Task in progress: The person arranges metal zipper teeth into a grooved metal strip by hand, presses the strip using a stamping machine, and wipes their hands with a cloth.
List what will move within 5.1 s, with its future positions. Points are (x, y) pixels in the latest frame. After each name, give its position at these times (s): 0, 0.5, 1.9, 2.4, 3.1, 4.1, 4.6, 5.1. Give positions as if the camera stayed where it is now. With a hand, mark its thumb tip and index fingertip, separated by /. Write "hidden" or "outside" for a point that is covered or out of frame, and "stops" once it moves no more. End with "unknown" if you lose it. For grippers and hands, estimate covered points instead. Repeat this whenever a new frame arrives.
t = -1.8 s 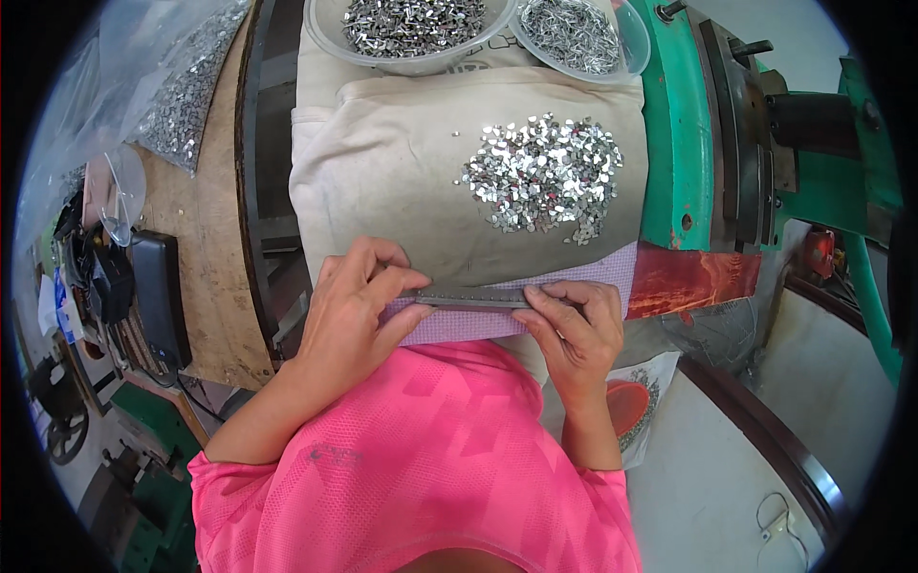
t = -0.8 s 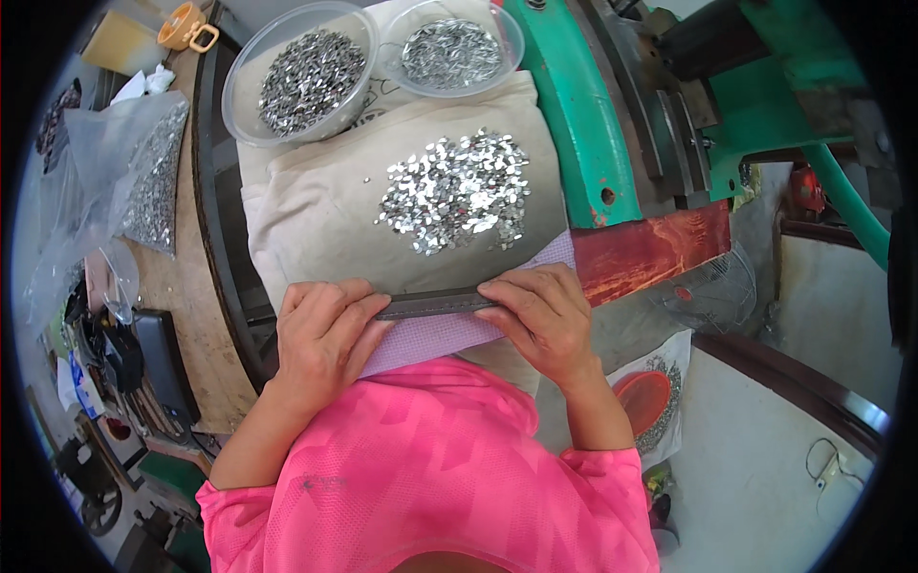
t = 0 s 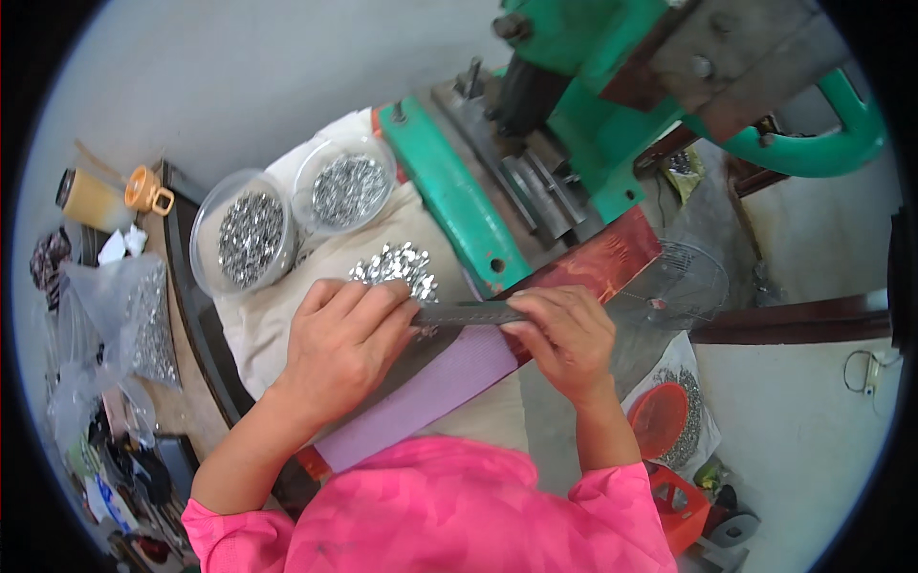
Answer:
grooved metal strip: (468, 309) (570, 206) (543, 188) (537, 181) (534, 178) (520, 148) stops
flat metal cover bar: (468, 317) (572, 213) (558, 216) (560, 217) (554, 208) (528, 151) stops
green press handwheel: (803, 132) (803, 132) (803, 132) (803, 132) (803, 132) (836, 133) (833, 146) (826, 150)
sliding steel die block: (545, 193) (545, 193) (545, 193) (545, 193) (545, 193) (540, 197) (527, 170) (531, 164)
left hand: (403, 335)/(409, 305) (518, 208)/(532, 180) (518, 242)/(555, 210) (512, 239)/(556, 205) (528, 244)/(556, 205) (537, 255)/(498, 160) (522, 208)/(480, 128) (529, 186)/(485, 111)
right hand: (505, 325)/(518, 301) (596, 250)/(617, 236) (555, 249)/(576, 234) (584, 205)/(585, 188) (566, 175)/(560, 180) (867, 142)/(847, 131) unknown

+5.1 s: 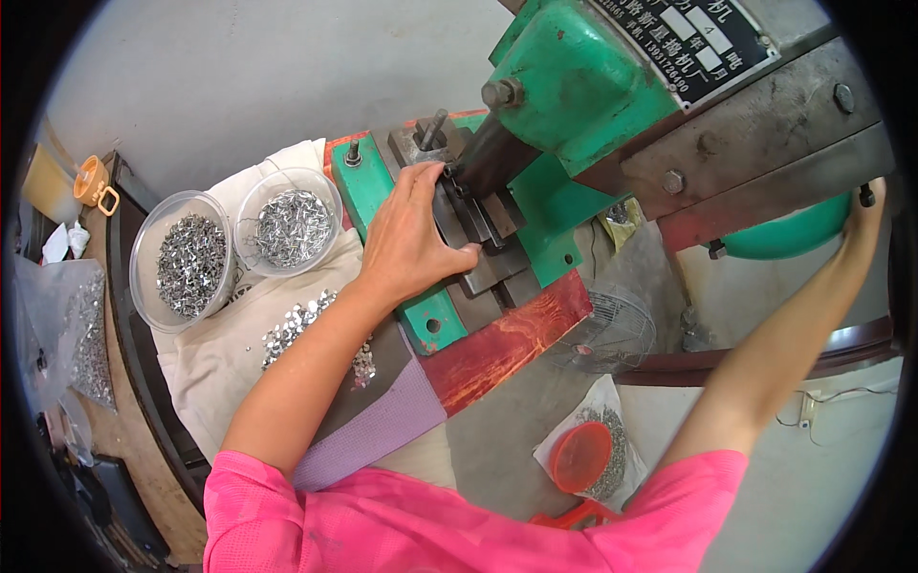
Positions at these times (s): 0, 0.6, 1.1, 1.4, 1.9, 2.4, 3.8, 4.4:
grooved metal strip: (470, 215) (470, 215) (470, 215) (470, 215) (470, 215) hidden (526, 370) (255, 241)
flat metal cover bar: (478, 219) (478, 219) (478, 219) (478, 219) (478, 219) hidden (535, 372) (255, 235)
green press handwheel: (789, 226) (810, 239) (818, 244) (808, 245) (800, 234) (764, 203) stops
sliding steel die block: (479, 229) (483, 233) (487, 233) (484, 239) (482, 273) (505, 269) (483, 265) (483, 265)
left hand: (474, 250)/(443, 168) (474, 256)/(439, 174) (477, 255)/(442, 172) (479, 256)/(444, 177) (476, 318)/(446, 227) (506, 318)/(474, 230) (488, 333)/(480, 302) (232, 268)/(245, 245)
right hand: (874, 154)/(860, 160) (877, 176)/(863, 179) (881, 172)/(868, 176) (864, 199)/(847, 193) (875, 160)/(862, 158) (589, 247)/(583, 240) (566, 389)/(568, 388) (312, 201)/(313, 176)

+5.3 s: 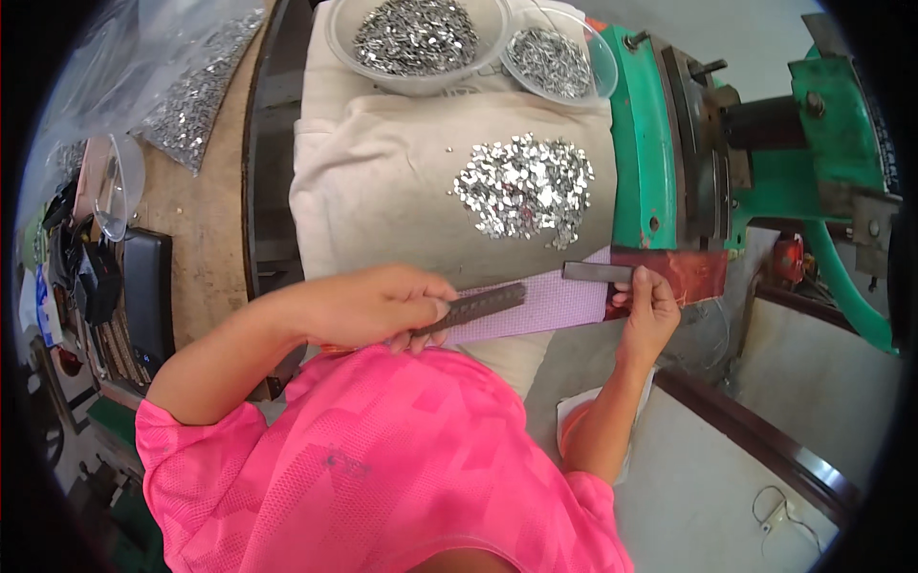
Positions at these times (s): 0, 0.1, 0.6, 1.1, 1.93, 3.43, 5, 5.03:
grooved metal strip: (470, 307) (463, 322) (446, 307) (452, 304) (461, 301) stops
left hand: (444, 313)/(450, 326) (439, 329)/(435, 346) (410, 332)/(410, 301) (417, 325)/(423, 301) (339, 465)/(295, 518) (306, 497)/(232, 543) (381, 290)/(354, 206) (403, 287)/(393, 201)
right hand: (639, 270)/(633, 267) (630, 268)/(635, 261) (476, 283)/(479, 267) (464, 290)/(467, 281) (435, 275)/(448, 268) (445, 282)/(454, 275) (485, 249)/(483, 236) (482, 249)/(480, 237)

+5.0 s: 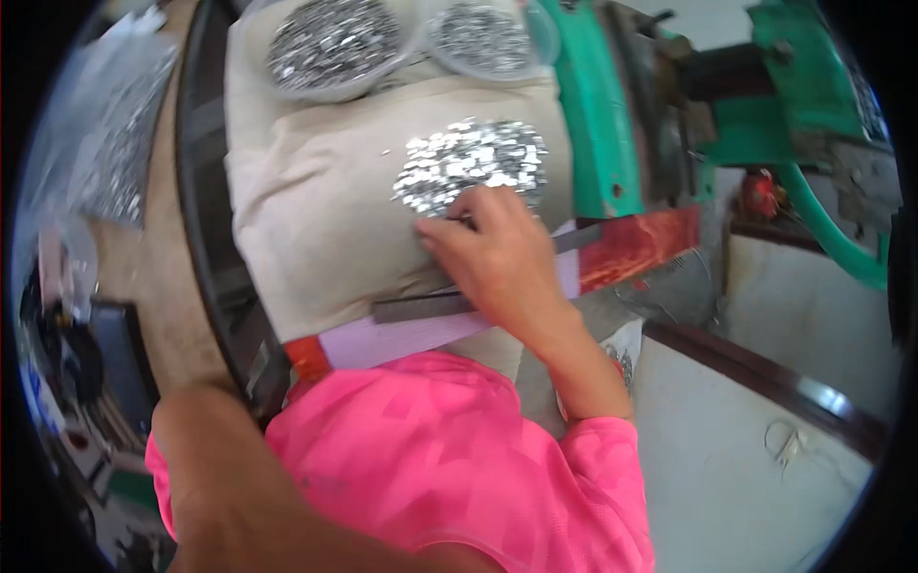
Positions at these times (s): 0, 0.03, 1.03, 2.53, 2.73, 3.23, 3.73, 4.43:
left hand: (298, 361)/(208, 326) (318, 354)/(238, 312) (450, 292)/(493, 237) (382, 221)/(380, 196) (390, 224)/(378, 210) (356, 279)/(352, 256) (359, 280)/(360, 260) (352, 276)/(351, 260)
right hand: (432, 251)/(426, 238) (429, 251)/(424, 240) (426, 243)/(434, 240) (442, 173)/(434, 139) (428, 254)/(411, 211) (439, 249)/(435, 230) (430, 258)/(421, 240) (388, 235)/(386, 221)

